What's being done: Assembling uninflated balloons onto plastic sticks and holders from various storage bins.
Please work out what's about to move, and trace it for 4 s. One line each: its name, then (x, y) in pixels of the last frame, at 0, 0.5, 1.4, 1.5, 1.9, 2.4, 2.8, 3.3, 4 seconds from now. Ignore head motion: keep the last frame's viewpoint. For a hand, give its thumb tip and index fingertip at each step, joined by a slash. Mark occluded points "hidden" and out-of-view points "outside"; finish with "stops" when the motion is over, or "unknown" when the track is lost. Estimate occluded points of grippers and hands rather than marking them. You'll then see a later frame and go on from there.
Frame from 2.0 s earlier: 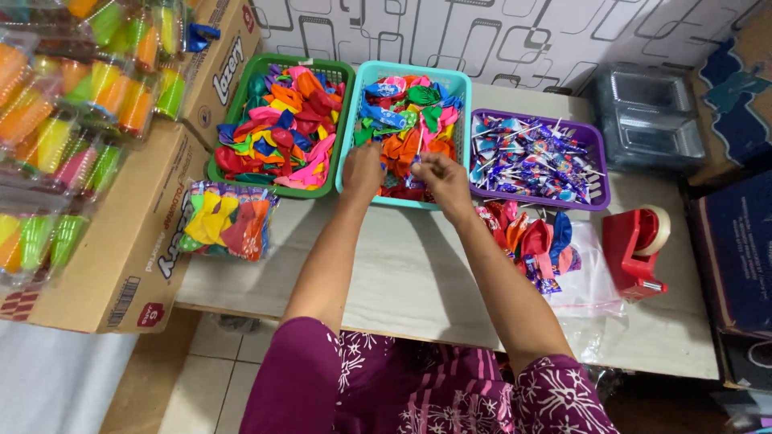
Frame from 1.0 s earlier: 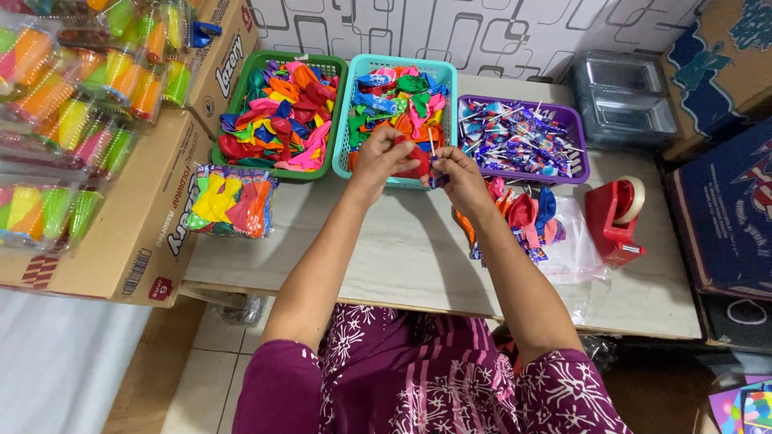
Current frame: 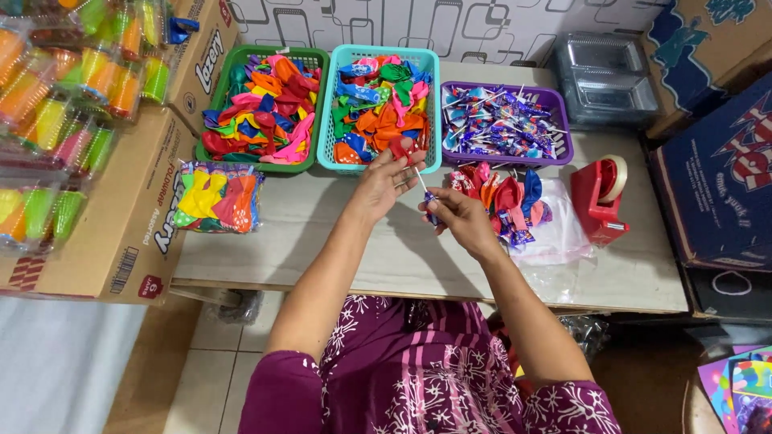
red balloon: (402, 147) (414, 159) (418, 154) (419, 153) (424, 153) (424, 154) (442, 154) (451, 157) (469, 181)
purple-wrapped lollipop stick: (427, 195) (427, 191) (432, 185) (432, 186) (433, 186) (437, 188) (442, 196) (449, 197) (458, 213)
left hand: (407, 159)/(410, 141) (426, 173)/(425, 150) (428, 174)/(424, 160) (427, 176)/(421, 160) (423, 183)/(419, 174) (429, 178)/(429, 176) (436, 194)/(437, 192) (441, 193)/(440, 183) (455, 207)/(455, 198)
right hand: (430, 204)/(427, 190) (429, 197)/(431, 176) (431, 191)/(441, 169) (432, 191)/(439, 167) (436, 188)/(436, 177) (441, 190)/(441, 178) (448, 187)/(449, 180) (464, 183)/(461, 186) (467, 210)/(468, 206)

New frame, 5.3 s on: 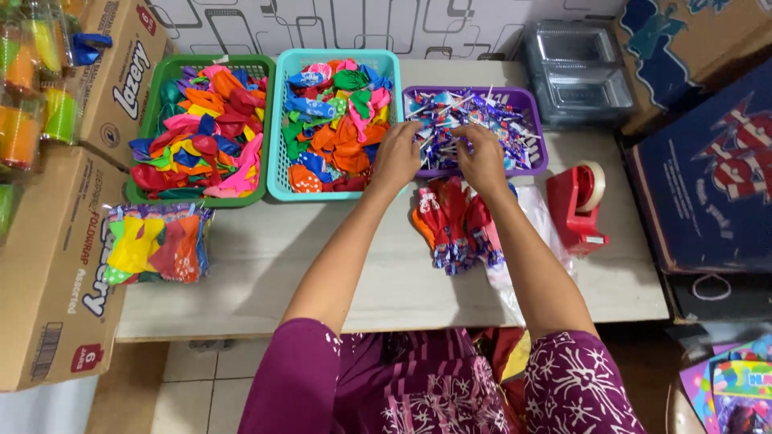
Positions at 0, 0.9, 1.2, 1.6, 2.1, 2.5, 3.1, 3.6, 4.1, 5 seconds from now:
purple-wrapped lollipop stick: hidden hidden hidden hidden (449, 126) (431, 139) (389, 172) (387, 175) (400, 173) (424, 204)
orange balloon: hidden hidden hidden hidden hidden hidden (341, 152) (348, 146) (368, 152) (371, 193)
left hand: (418, 144)/(423, 125) (448, 138)/(447, 115) (450, 139)/(457, 134) (450, 103)/(446, 107) (446, 129)/(457, 113) (421, 138)/(420, 127) (361, 177)/(363, 168) (352, 151)/(354, 150) (356, 142)/(361, 128) (376, 206)/(370, 203)
right hand: (459, 142)/(450, 132) (485, 125)/(481, 105) (497, 121)/(490, 109) (467, 135)/(461, 126) (453, 140)/(453, 129) (438, 137)/(444, 126) (387, 170)/(385, 169) (383, 173)/(387, 165) (397, 171)/(395, 163) (423, 203)/(419, 197)

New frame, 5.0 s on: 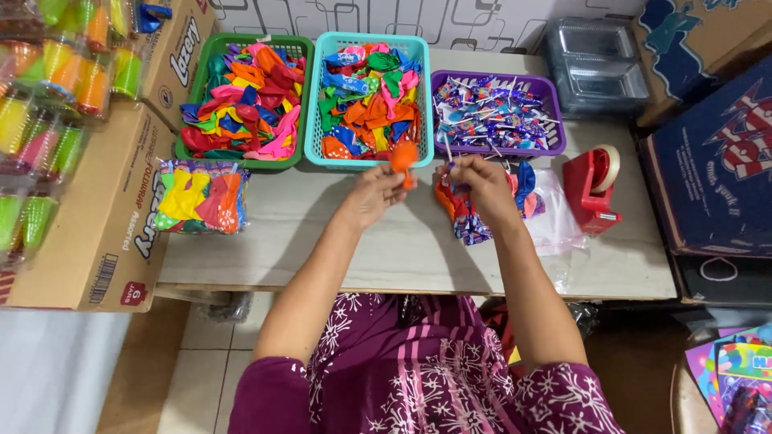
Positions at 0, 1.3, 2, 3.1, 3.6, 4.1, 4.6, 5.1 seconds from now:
purple-wrapped lollipop stick: (454, 171) (441, 214) (442, 217) (459, 223) (460, 226) (452, 226) (460, 234) hidden
orange balloon: (404, 160) (427, 174) (433, 172) (464, 181) (471, 179) (468, 189) (480, 203) (489, 179)
left hand: (408, 174)/(401, 172) (447, 197)/(435, 172) (452, 203)/(430, 167) (460, 205)/(454, 211) (450, 211)/(452, 221) (450, 221)/(448, 211) (462, 229)/(458, 221) (465, 190)/(466, 176)
right hand: (452, 170)/(449, 165) (443, 219)/(453, 192) (444, 216)/(451, 191) (463, 221)/(467, 212) (468, 217)/(472, 207) (459, 220)/(459, 217) (471, 230)/(474, 232) (511, 184)/(514, 179)

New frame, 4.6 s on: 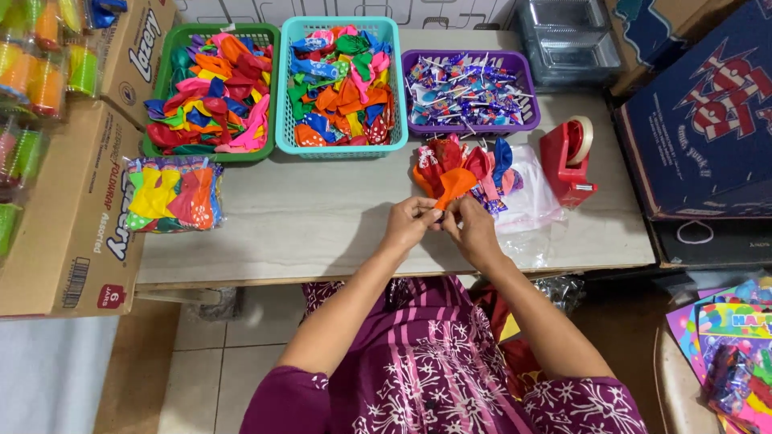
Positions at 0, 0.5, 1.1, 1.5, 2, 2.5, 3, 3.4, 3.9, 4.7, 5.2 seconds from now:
orange balloon: (456, 184) (465, 159) stops
purple-wrapped lollipop stick: hidden hidden (441, 110) (428, 107) (392, 144) (379, 135) (387, 142) (387, 142) (413, 157) (409, 191) (402, 195)
blue polka-dot balloon: (318, 125) (318, 125) (318, 125) (318, 125) (318, 125) (326, 120) (336, 113) (344, 106) (389, 159) (367, 139) (375, 146)
left hand: (440, 212)/(436, 204) (441, 173)/(441, 158) (404, 128)/(412, 117) (417, 128)/(417, 112) (378, 140)/(380, 134) (335, 138)/(332, 142) (324, 129)/(326, 126) (341, 109)/(345, 101) (365, 159)/(374, 163) (377, 142)/(382, 138) (388, 151)/(396, 151)
right hand: (448, 211)/(451, 213) (486, 163)/(488, 158) (450, 111)/(447, 107) (439, 104)/(439, 98) (391, 138)/(392, 137) (380, 134)/(380, 132) (386, 134)/(388, 136) (387, 125)/(390, 129) (411, 145)/(414, 141) (410, 199)/(409, 190) (401, 199)/(400, 191)

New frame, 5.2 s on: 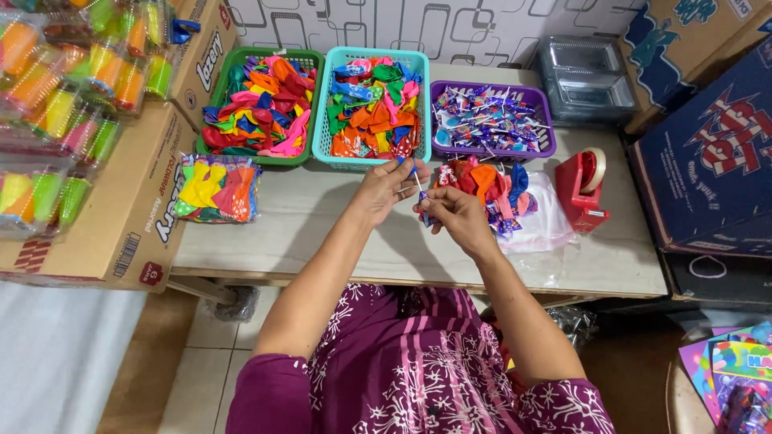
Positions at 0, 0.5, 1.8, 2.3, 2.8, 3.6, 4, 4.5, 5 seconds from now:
purple-wrapped lollipop stick: (423, 200) (425, 203) (439, 211) (439, 206) (435, 198) (454, 215) hidden hidden hidden
blue polka-dot balloon: (403, 153) (408, 164) (431, 174) (434, 170) (440, 162) (454, 181) (462, 177) stops
left hand: (414, 160)/(421, 161) (425, 172)/(423, 160) (436, 200)/(434, 194) (432, 195)/(432, 197) (430, 193)/(428, 185) (454, 207)/(449, 200) (466, 201)/(468, 181) (461, 132)/(467, 129) (458, 124)/(465, 119)
right hand: (422, 203)/(422, 197) (424, 204)/(424, 197) (441, 206)/(445, 200) (444, 201)/(445, 195) (451, 187)/(451, 185) (462, 208)/(465, 202) (482, 195)/(483, 190) (496, 127)/(492, 118) (494, 125)/(494, 119)

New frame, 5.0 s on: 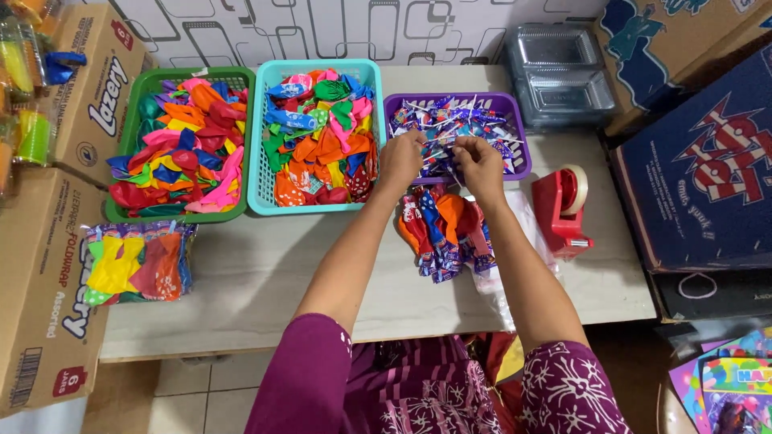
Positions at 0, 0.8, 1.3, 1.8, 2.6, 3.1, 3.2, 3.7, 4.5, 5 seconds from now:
purple-wrapped lollipop stick: (444, 147) (412, 172) (369, 189) (360, 182) (377, 169) (365, 229) (365, 234) (361, 237) (374, 251) (377, 252)
orange balloon: hidden hidden hidden hidden (348, 183) (325, 174) (325, 173) (342, 190) (352, 178) (362, 197)
left hand: (417, 149)/(425, 142) (407, 160)/(408, 154) (343, 168)/(347, 162) (304, 155)/(297, 148) (340, 209)/(340, 195) (330, 179)/(322, 181) (332, 178)/(324, 184) (348, 201)/(337, 186) (371, 218)/(345, 184) (378, 224)/(358, 191)
right hand: (457, 149)/(457, 141) (419, 168)/(416, 156) (371, 184)/(374, 177) (359, 181)/(368, 169) (361, 166)/(356, 160) (365, 238)/(370, 208) (366, 240)/(368, 221) (362, 239)/(360, 218) (374, 255)/(383, 221) (378, 253)/(388, 221)

